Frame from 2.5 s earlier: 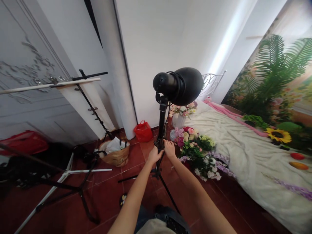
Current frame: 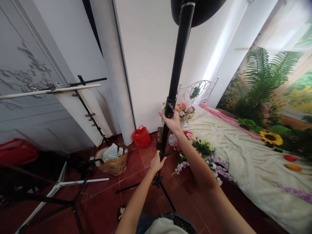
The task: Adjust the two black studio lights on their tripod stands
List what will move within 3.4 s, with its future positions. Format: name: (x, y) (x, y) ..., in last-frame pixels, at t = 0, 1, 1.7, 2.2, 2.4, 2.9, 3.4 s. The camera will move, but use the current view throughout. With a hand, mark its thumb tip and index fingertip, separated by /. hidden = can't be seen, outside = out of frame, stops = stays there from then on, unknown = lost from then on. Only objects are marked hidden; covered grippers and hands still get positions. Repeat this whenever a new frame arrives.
black dome studio light on tripod stand: (195, 9) (193, 21) (190, 21) (190, 25) stops
left hand: (165, 158)/(162, 154) (167, 148)/(166, 151) stops
right hand: (159, 113)/(163, 118) (167, 143)/(165, 137) (169, 149)/(169, 149) (169, 154)/(169, 150) (169, 152)/(169, 150) (171, 157)/(167, 150) (170, 157)/(169, 156)

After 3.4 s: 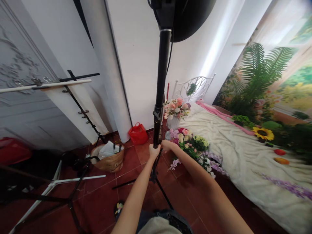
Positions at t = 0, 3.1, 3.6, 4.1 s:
right hand: (163, 153)/(162, 153) outside unknown

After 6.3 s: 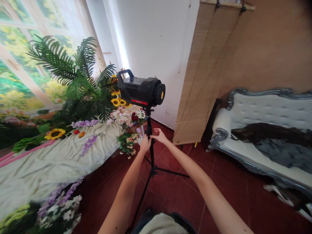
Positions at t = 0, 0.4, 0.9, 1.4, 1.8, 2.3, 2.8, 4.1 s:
black red-labelled ZHEYU studio light on tripod stand: (142, 91) (142, 92) (140, 55) (137, 40) (135, 42) stops
right hand: (152, 137)/(154, 130) (146, 136)/(148, 135) (141, 119)/(145, 122) (141, 113)/(145, 117) (142, 118)/(145, 118) (156, 137)/(156, 136) (158, 137)/(157, 137) (157, 140)/(156, 139)

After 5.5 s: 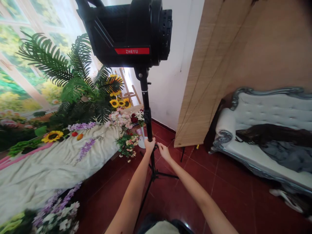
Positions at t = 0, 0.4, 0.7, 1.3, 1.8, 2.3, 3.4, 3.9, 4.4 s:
black red-labelled ZHEYU studio light on tripod stand: (128, 34) (131, 32) (136, 36) (136, 36) hidden hidden hidden hidden hidden
left hand: (155, 138)/(154, 140) (155, 142)/(153, 141) (160, 203)/(161, 206) outside unknown
right hand: (158, 144)/(157, 149) (170, 177)/(169, 185) (181, 203)/(179, 212) outside unknown

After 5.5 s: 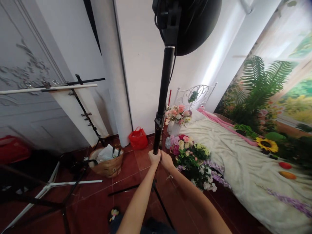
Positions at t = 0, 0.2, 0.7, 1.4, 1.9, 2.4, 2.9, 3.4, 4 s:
black dome studio light on tripod stand: (185, 21) (186, 23) (185, 17) (188, 15) (185, 29) (173, 99) stops
left hand: (159, 149)/(158, 153) (159, 150)/(158, 153) (159, 149)/(158, 154) (160, 150)/(159, 153) (158, 162)/(156, 158) (157, 163)/(155, 158) (157, 163)/(156, 158) (158, 161)/(155, 158) (159, 161)/(155, 158)
right hand: (161, 158)/(159, 154) (162, 161)/(160, 156) (167, 161)/(165, 161) (150, 119)/(155, 119) (150, 129)/(154, 129) (149, 150)/(153, 150) (150, 151)/(153, 151) (159, 158)/(158, 152) (164, 156)/(160, 156)

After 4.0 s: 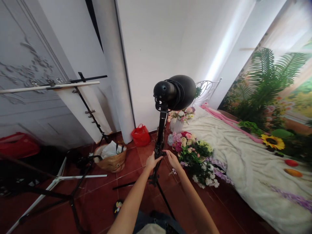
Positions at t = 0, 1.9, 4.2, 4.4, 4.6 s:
black dome studio light on tripod stand: (175, 93) (174, 92) (173, 87) stops

